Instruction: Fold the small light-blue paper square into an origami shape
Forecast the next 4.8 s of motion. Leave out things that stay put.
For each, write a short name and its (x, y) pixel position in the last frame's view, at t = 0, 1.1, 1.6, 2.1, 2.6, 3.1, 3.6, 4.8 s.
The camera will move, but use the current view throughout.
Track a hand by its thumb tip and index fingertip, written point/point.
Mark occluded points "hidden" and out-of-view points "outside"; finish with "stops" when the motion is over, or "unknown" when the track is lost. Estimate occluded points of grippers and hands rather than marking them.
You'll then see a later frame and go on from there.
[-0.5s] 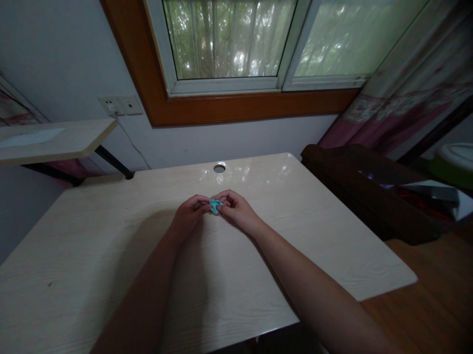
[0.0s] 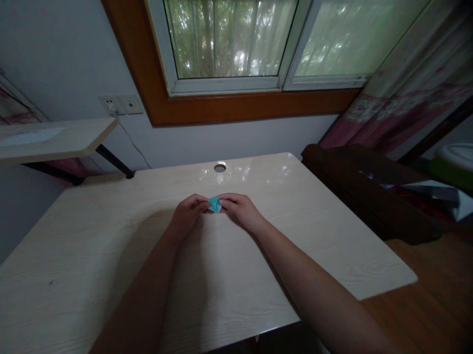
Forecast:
left hand: (211, 204)/(209, 204) (214, 208)/(210, 209) (212, 206)/(209, 207) (211, 205)/(206, 202) (212, 205)/(210, 200) (216, 212)/(212, 204) (215, 210)/(213, 202) (211, 204)/(209, 204)

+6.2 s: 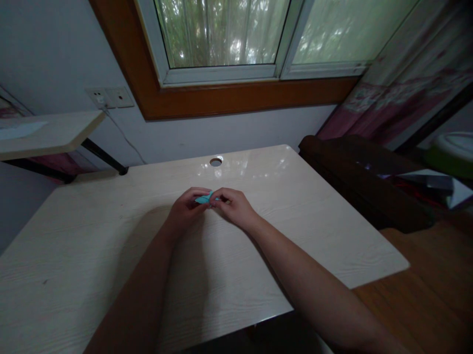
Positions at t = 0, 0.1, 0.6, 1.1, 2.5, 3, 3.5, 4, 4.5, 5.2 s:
right hand: (213, 203)/(211, 203) (213, 203)/(211, 203) (212, 201)/(212, 196) (213, 198)/(213, 196) (215, 198)/(216, 190) (215, 196)/(216, 189) (213, 199)/(208, 190) (211, 199)/(211, 197) stops

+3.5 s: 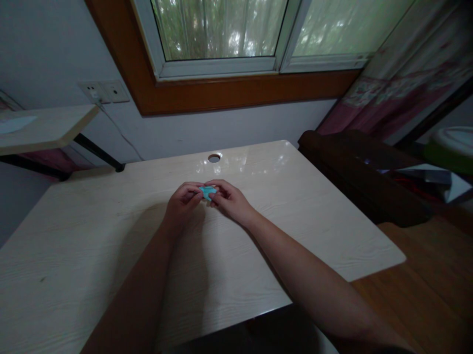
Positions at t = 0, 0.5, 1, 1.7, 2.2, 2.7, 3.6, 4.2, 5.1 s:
right hand: (211, 195)/(207, 186) (209, 195)/(209, 193) (209, 196)/(209, 195) (209, 196)/(208, 193) (210, 195)/(209, 194) (210, 195)/(211, 183) (208, 197)/(210, 193) (208, 199)/(209, 187) (213, 194)/(210, 189)

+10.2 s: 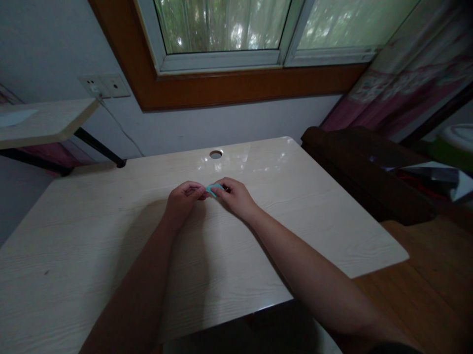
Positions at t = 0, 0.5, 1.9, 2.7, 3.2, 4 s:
right hand: (213, 189)/(213, 191) (212, 190)/(212, 193) (212, 192)/(211, 192) (217, 190)/(208, 191) (218, 184)/(213, 176) (211, 191)/(210, 189)

